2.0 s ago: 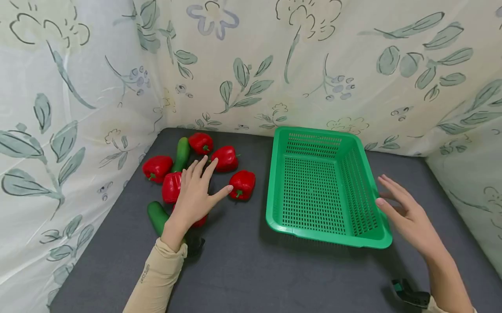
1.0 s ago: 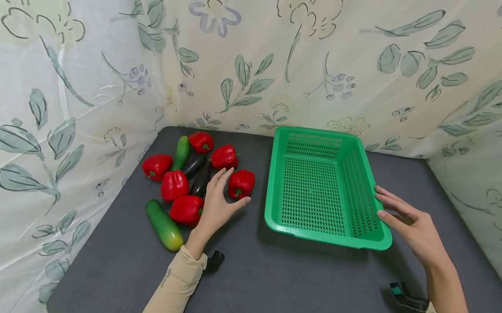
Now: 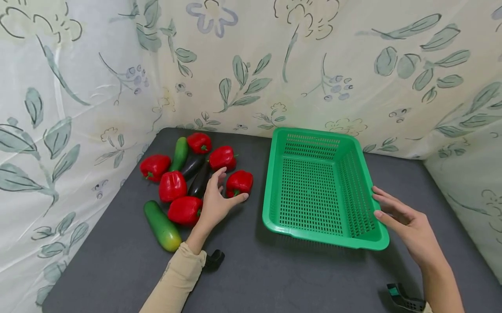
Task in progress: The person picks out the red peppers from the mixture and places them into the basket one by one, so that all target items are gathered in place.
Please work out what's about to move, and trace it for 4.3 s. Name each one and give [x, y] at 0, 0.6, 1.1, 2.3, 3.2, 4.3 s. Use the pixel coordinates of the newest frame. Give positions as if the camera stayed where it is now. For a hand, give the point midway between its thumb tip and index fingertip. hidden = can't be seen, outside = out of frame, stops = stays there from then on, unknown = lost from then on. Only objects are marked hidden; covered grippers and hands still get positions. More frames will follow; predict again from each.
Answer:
red bell pepper: [239, 183] [239, 183] [240, 183] [237, 181] [236, 178] [283, 152]
left hand: [237, 182] [239, 182] [242, 182] [235, 181] [233, 178] [279, 149]

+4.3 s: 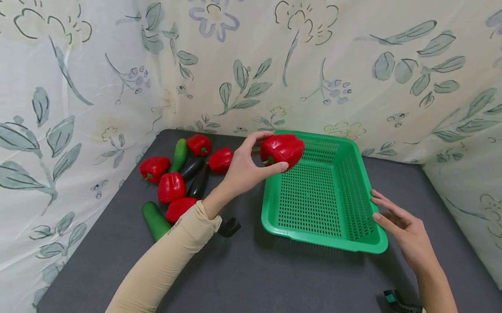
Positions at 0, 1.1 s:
red bell pepper: [282, 151] [320, 159]
left hand: [279, 149] [323, 154]

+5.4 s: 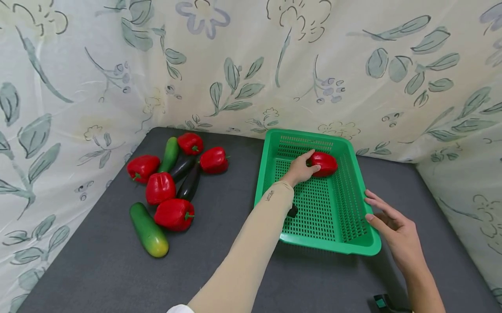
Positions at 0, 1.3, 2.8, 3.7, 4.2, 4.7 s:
left hand: [319, 158] [319, 155] [328, 153] [275, 148] [236, 154] [202, 163]

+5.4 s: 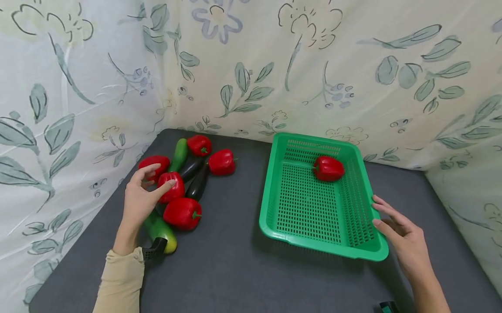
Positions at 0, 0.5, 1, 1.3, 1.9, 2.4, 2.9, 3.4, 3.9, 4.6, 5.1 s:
left hand: [166, 174] [168, 175] [170, 179] stops

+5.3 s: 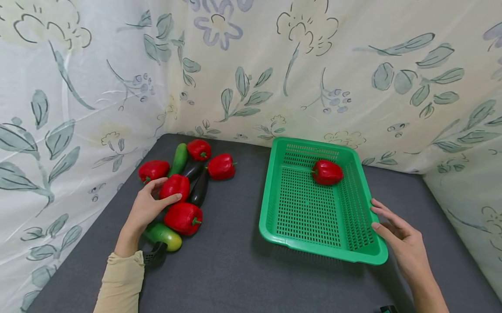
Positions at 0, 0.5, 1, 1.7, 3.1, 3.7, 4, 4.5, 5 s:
red bell pepper: [175, 189] [173, 186] [168, 180] [177, 180] [190, 184] [197, 186] [201, 186] [207, 186] [221, 180]
left hand: [173, 187] [171, 183] [165, 178] [174, 178] [189, 181] [195, 183] [198, 184] [204, 184] [220, 178]

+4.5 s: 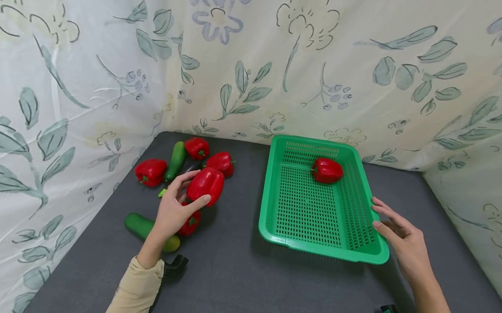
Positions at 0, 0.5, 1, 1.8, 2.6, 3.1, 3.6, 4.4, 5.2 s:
red bell pepper: [206, 187] [220, 181] [250, 167] [286, 161] [309, 156] [319, 156] [328, 163] stops
left hand: [203, 185] [219, 179] [248, 165] [288, 158] [313, 152] [324, 154] [332, 161] stops

